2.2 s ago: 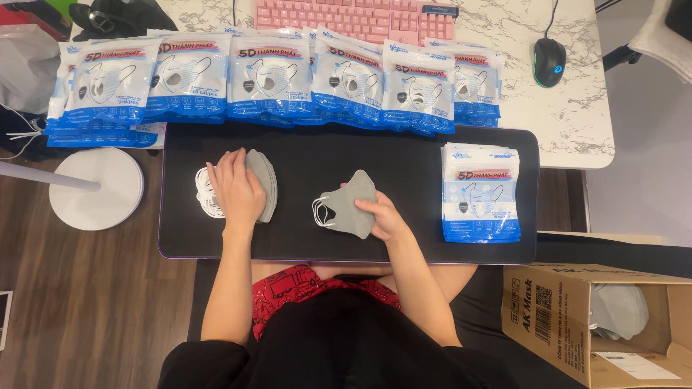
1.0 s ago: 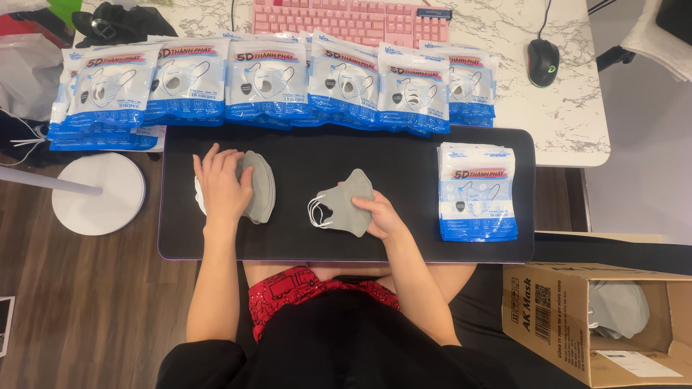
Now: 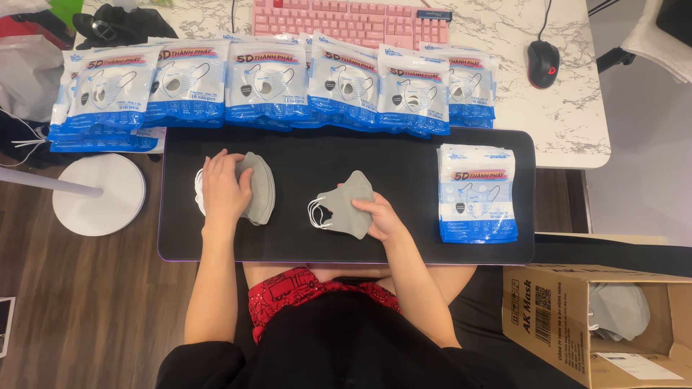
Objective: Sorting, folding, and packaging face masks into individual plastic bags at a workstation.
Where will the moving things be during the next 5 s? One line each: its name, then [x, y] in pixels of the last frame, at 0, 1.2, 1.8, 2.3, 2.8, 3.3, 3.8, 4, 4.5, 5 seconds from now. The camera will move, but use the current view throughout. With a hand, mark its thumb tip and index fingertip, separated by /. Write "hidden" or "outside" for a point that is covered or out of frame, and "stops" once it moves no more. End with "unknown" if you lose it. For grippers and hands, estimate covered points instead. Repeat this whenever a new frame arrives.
grey face mask: [252, 186] [349, 208] [346, 199] [349, 200] [351, 203] hidden hidden hidden hidden hidden
grey face mask: hidden [245, 189] [245, 189] [245, 189] [245, 189] [245, 189] [252, 187] [250, 185] [242, 181] [351, 204]
left hand: [249, 169]/[243, 159] [345, 185]/[349, 178] [330, 172]/[334, 170] [354, 222]/[351, 222] [356, 227]/[352, 229] [348, 235]/[340, 227] [253, 179]/[240, 156] [249, 176]/[238, 158] [219, 162]/[219, 153] [354, 234]/[351, 232]
right hand: [351, 200]/[342, 187] [357, 201]/[351, 193] [358, 193]/[347, 188] [367, 185]/[350, 183] [376, 176]/[346, 178] [354, 196]/[343, 188] stops

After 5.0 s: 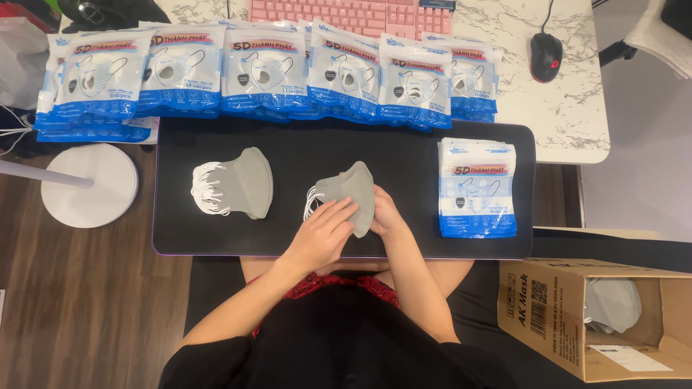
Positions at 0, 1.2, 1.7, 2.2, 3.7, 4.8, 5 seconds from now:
grey face mask: [241, 184] [241, 184] [241, 184] [241, 184] [249, 183] [259, 188] [314, 201]
left hand: [353, 228]/[350, 226] [353, 233]/[345, 218] [375, 254]/[380, 238] outside [256, 177]/[240, 154] [239, 169]/[243, 162] [300, 175]/[306, 169]

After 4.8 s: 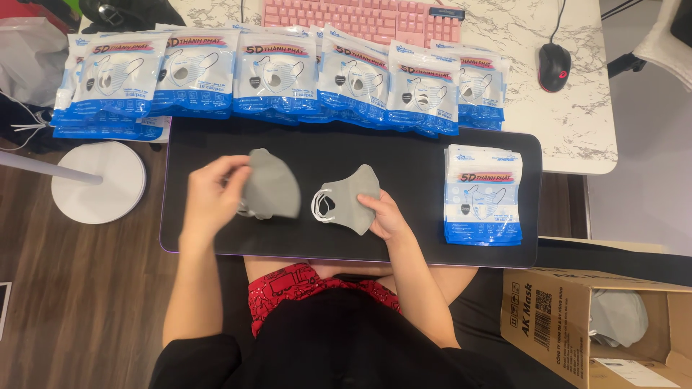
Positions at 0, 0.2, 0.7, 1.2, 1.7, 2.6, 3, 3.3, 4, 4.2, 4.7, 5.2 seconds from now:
grey face mask: [268, 187] [321, 202] [356, 202] [354, 201] [354, 201] hidden hidden hidden hidden hidden hidden hidden
grey face mask: hidden [249, 183] [249, 183] [249, 183] [249, 183] [249, 183] [258, 183] [256, 180] [322, 213] [353, 209] [356, 203] [358, 203]
left hand: [248, 168]/[252, 162] [308, 176]/[314, 170] [352, 177]/[354, 173] [369, 185]/[379, 165] [362, 188]/[371, 172] [272, 162]/[276, 145] [252, 174]/[246, 155] [252, 169]/[245, 154] [317, 186]/[317, 175] [352, 190]/[352, 182] [352, 181]/[351, 177] [355, 178]/[355, 174]
right hand: [358, 196]/[352, 185] [358, 196]/[352, 185] [379, 176]/[357, 177] [354, 198]/[351, 191] [355, 197]/[350, 190] [359, 196]/[354, 186] [359, 195]/[354, 187] [359, 195]/[353, 186] [360, 196]/[353, 187] [360, 199]/[355, 191] [368, 190]/[357, 186] [361, 193]/[352, 187]

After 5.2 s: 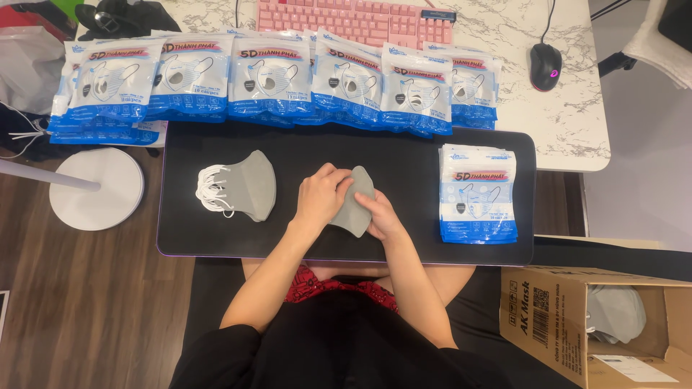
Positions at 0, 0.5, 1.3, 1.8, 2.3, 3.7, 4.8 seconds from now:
grey face mask: [245, 187] [245, 187] [245, 187] [253, 185] [253, 183] [348, 207] [354, 205]
left hand: [350, 178]/[350, 175] [352, 179]/[350, 175] [240, 172]/[244, 163] [252, 169]/[245, 159] [249, 170]/[244, 158] [344, 190]/[347, 182] [354, 182]/[358, 162]

